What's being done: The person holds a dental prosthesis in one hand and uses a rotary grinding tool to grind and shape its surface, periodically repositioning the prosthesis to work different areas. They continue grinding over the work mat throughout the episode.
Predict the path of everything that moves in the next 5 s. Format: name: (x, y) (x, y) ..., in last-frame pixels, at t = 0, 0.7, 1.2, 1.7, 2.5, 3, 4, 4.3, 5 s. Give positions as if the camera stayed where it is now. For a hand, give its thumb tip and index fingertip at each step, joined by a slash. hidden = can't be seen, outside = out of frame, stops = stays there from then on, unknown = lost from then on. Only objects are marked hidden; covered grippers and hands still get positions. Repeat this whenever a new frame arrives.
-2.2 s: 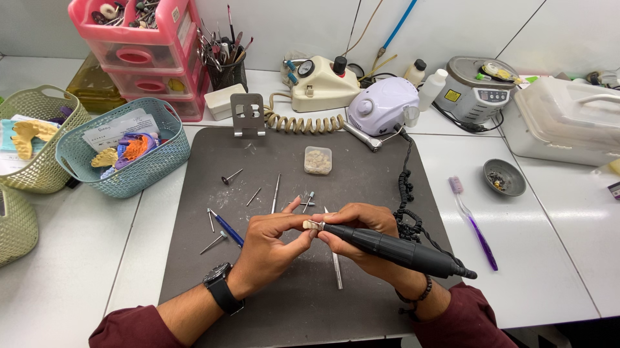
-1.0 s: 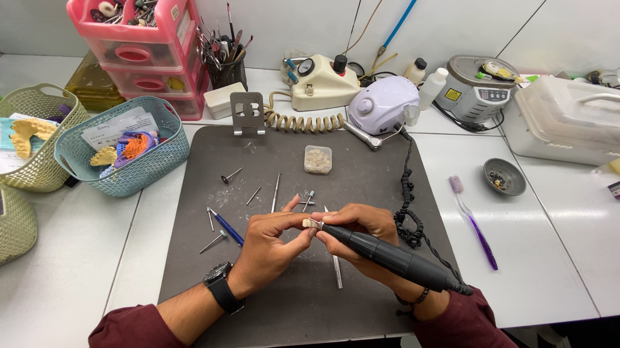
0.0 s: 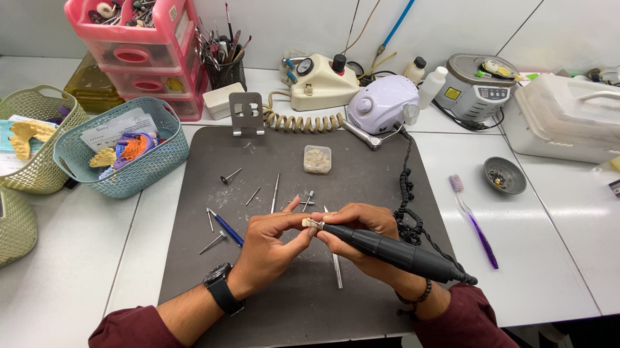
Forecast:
black rotary grinding handpiece: (395, 253) (395, 254) (380, 278) (381, 276) (380, 278) (385, 272) (387, 270) stops

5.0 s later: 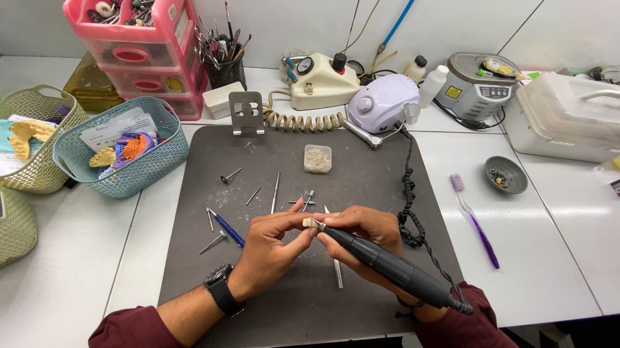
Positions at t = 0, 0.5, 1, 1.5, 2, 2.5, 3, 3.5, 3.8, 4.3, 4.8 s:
black rotary grinding handpiece: (391, 267) (390, 266) (390, 265) (392, 263) (391, 265) (382, 274) (383, 273) (403, 243) (382, 275) stops
right hand: (323, 237)/(326, 222) (323, 241)/(324, 222) (322, 242)/(324, 223) (323, 238)/(326, 221) (324, 237)/(326, 218) (321, 243)/(323, 224) (320, 243)/(322, 223) (334, 226)/(334, 212) (322, 240)/(326, 222) (316, 243)/(321, 225) (317, 246)/(319, 227)

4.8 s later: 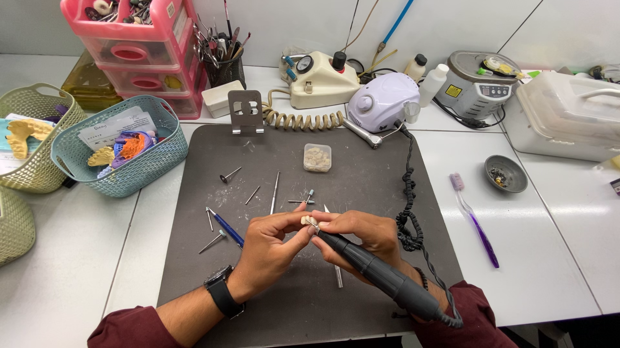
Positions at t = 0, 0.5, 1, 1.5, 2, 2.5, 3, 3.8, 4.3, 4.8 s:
black rotary grinding handpiece: (382, 276) (391, 262) (390, 266) (390, 264) (394, 259) stops

